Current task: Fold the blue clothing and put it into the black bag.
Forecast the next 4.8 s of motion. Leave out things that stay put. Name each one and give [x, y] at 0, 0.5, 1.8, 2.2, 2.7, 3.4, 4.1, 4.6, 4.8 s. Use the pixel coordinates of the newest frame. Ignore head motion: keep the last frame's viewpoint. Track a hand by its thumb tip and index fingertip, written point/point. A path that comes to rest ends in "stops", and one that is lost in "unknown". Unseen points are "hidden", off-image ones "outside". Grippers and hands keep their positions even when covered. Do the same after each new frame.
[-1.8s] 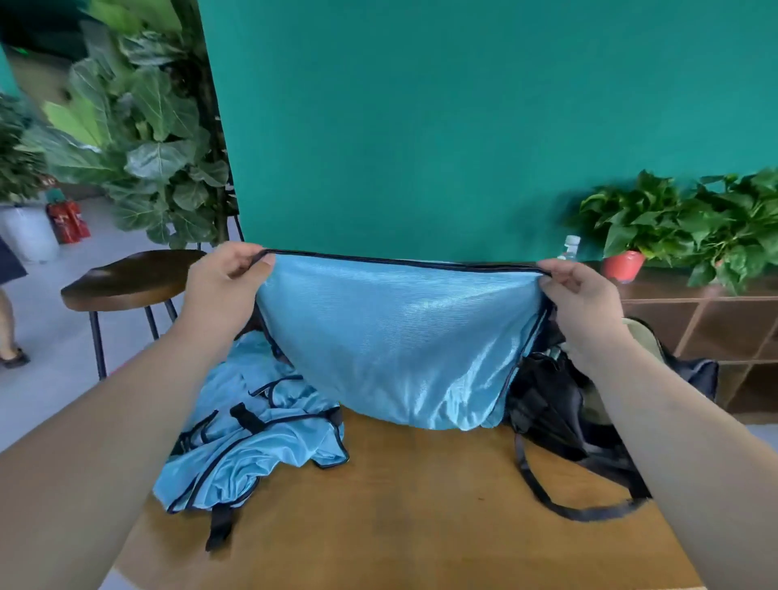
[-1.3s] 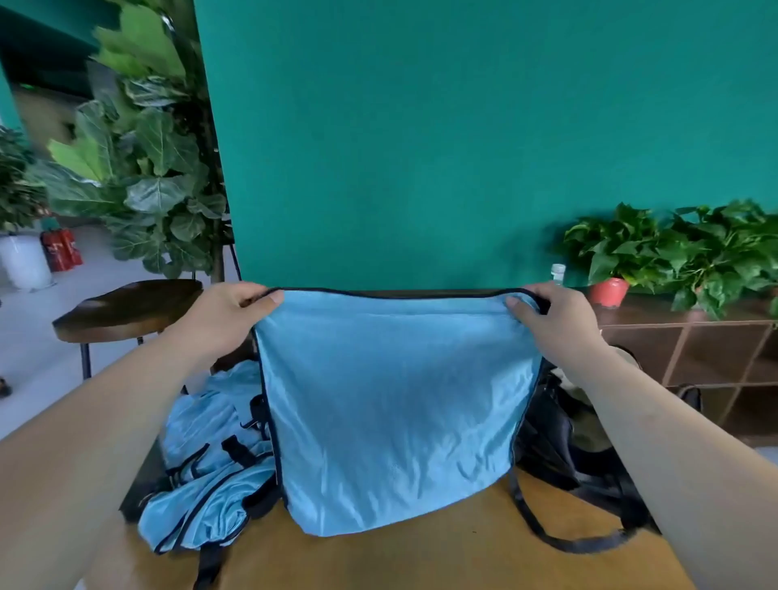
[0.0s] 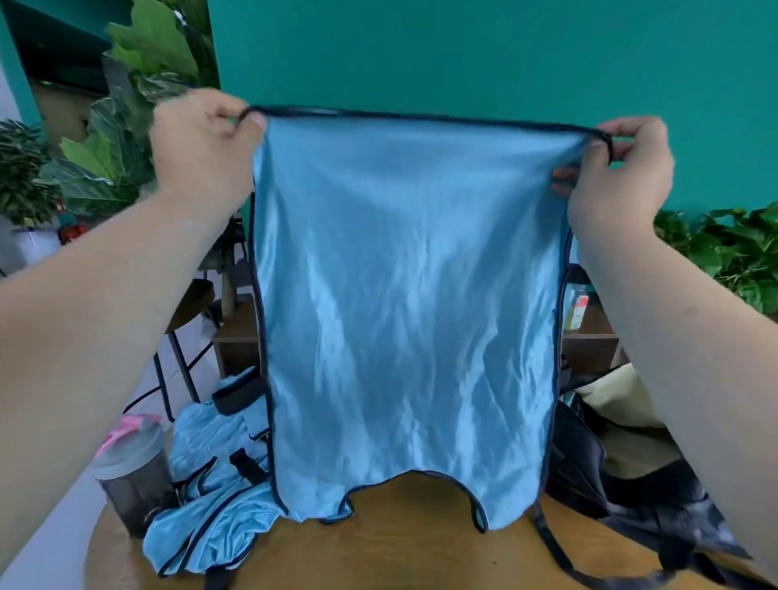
light blue sports vest with black trim: [411, 304] [414, 232] [412, 524] [418, 502] [411, 498] outside outside outside outside
left hand: [260, 110]/[255, 118] [274, 121]/[272, 122] [299, 583]/[296, 589] [322, 517]/[316, 528] [293, 515]/[294, 520] outside [294, 569]/[308, 549] [303, 563]/[308, 538] [305, 562]/[308, 538]
right hand: [600, 152]/[603, 141] [594, 146]/[592, 134] [532, 550]/[525, 546] [533, 509]/[529, 506] [530, 529]/[523, 514] outside [501, 535]/[498, 506] [473, 479]/[481, 454] [462, 476]/[475, 451]

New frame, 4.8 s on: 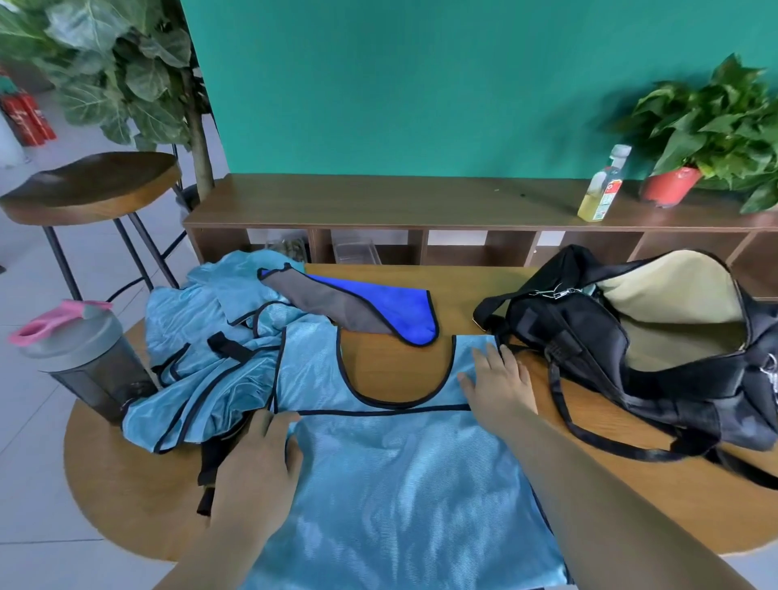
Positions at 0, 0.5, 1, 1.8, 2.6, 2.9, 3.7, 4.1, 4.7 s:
light blue sports vest with black trim: [405, 477] [399, 479] [400, 479] [398, 437] [397, 427] [397, 415] [398, 425] [396, 435] [405, 439]
left hand: [297, 449]/[299, 427] [289, 438]/[293, 420] [274, 426]/[280, 403] [293, 347]/[284, 330] [285, 371]/[288, 338] [271, 379]/[282, 329] [359, 428]/[334, 383] [325, 438]/[300, 395] [363, 472]/[342, 430]
right hand: [463, 370]/[479, 345] [506, 402]/[507, 389] [499, 418]/[503, 412] [500, 350]/[504, 336] [516, 388]/[498, 345] [509, 371]/[494, 335] [455, 399]/[470, 366] [459, 405]/[473, 373] [478, 466]/[496, 418]

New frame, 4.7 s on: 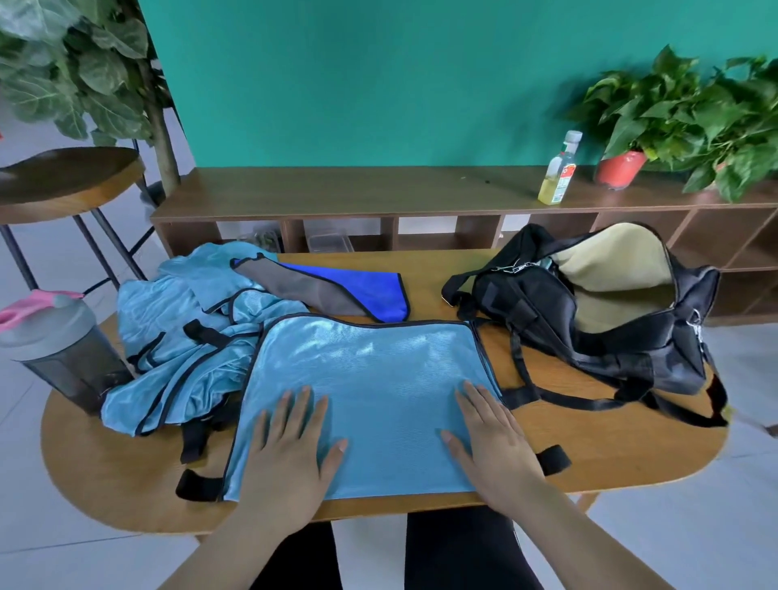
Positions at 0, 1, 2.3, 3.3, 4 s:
light blue sports vest with black trim: [379, 408] [381, 413] [320, 432] [390, 430] [387, 426]
left hand: [340, 439]/[319, 405] [522, 506]/[494, 455] [249, 445]/[276, 441] [312, 379]/[314, 375] [291, 388]/[290, 375]
right hand: [446, 425]/[462, 383] [480, 340]/[494, 346] [323, 322]/[322, 328] [473, 400]/[491, 378] [443, 360]/[451, 349]

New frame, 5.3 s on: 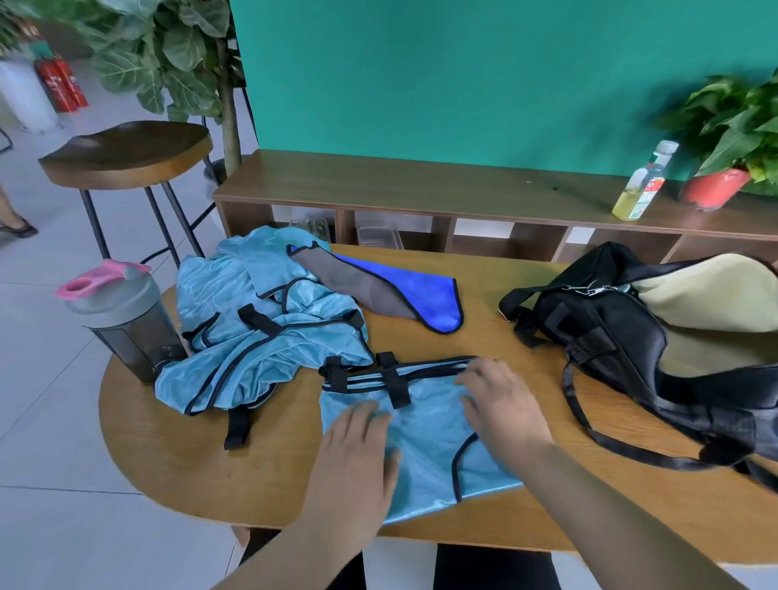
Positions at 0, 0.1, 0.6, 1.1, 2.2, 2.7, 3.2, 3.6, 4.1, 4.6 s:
light blue sports vest with black trim: [423, 438] [424, 439] [442, 452] [447, 455] [434, 455] [439, 456] [446, 455] [451, 454] [450, 452] [443, 445]
left hand: [397, 446]/[393, 411] [404, 455]/[392, 408] [402, 446]/[396, 397] [431, 453]/[414, 393] [388, 381]/[390, 340] [348, 347]/[332, 330] [430, 449]/[413, 405] [446, 455]/[404, 382] [443, 454]/[401, 383] [450, 468]/[421, 390]
right hand: [470, 397]/[461, 380] [468, 404]/[458, 386] [478, 436]/[490, 399] [480, 438]/[478, 412] [430, 399]/[437, 367] [429, 398]/[436, 364] [473, 408]/[458, 381] [542, 414]/[555, 394] [536, 414]/[554, 398] [472, 429]/[474, 384]

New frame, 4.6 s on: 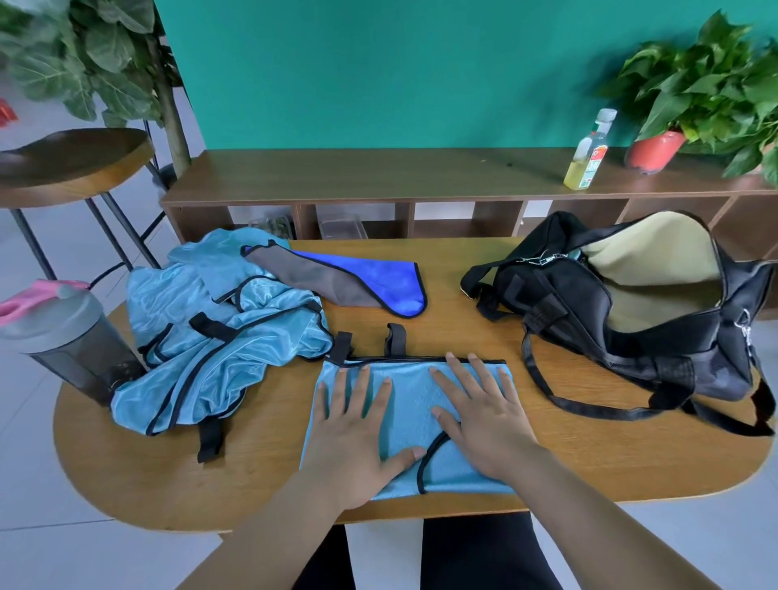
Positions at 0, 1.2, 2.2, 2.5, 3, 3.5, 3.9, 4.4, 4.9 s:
light blue sports vest with black trim: [413, 426] [422, 422] [418, 431] [398, 429] [360, 430] [356, 433] [363, 434] [395, 425] [399, 416]
left hand: [420, 447]/[388, 376] [406, 414]/[380, 367] [521, 523]/[514, 473] [474, 456]/[485, 415] [317, 441]/[326, 433] [307, 452]/[275, 436] [312, 412]/[304, 387] [366, 387]/[350, 360] [379, 362]/[361, 339]
right hand: [439, 406]/[439, 363] [456, 384]/[454, 351] [508, 389]/[510, 381] [487, 356]/[488, 352] [340, 347]/[360, 346] [394, 389]/[384, 373] [397, 392]/[403, 365] [395, 427]/[381, 395] [387, 429]/[380, 391]

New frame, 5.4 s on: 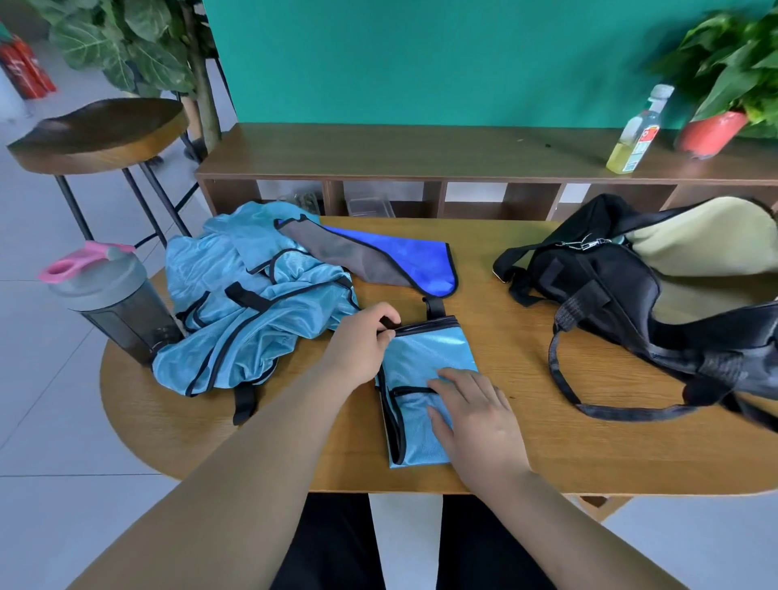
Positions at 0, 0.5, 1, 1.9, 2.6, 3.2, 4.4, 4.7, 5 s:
light blue sports vest with black trim: [428, 392] [431, 388] [436, 384] [427, 387] [427, 383] [431, 387] [436, 397] [438, 395] [449, 395]
left hand: [390, 328]/[397, 323] [382, 345]/[402, 330] [445, 407]/[434, 385] [430, 405]/[418, 354] [410, 441]/[416, 394] [407, 414]/[410, 408] [412, 385]/[410, 352] [416, 381]/[413, 343] [437, 394]/[436, 352]
right hand: [437, 410]/[436, 384] [457, 428]/[472, 389] [465, 444]/[474, 414] [438, 410]/[438, 361] [463, 441]/[464, 427] [478, 434]/[470, 408] [467, 374]/[469, 361] [468, 367]/[468, 359] [472, 363]/[468, 361]

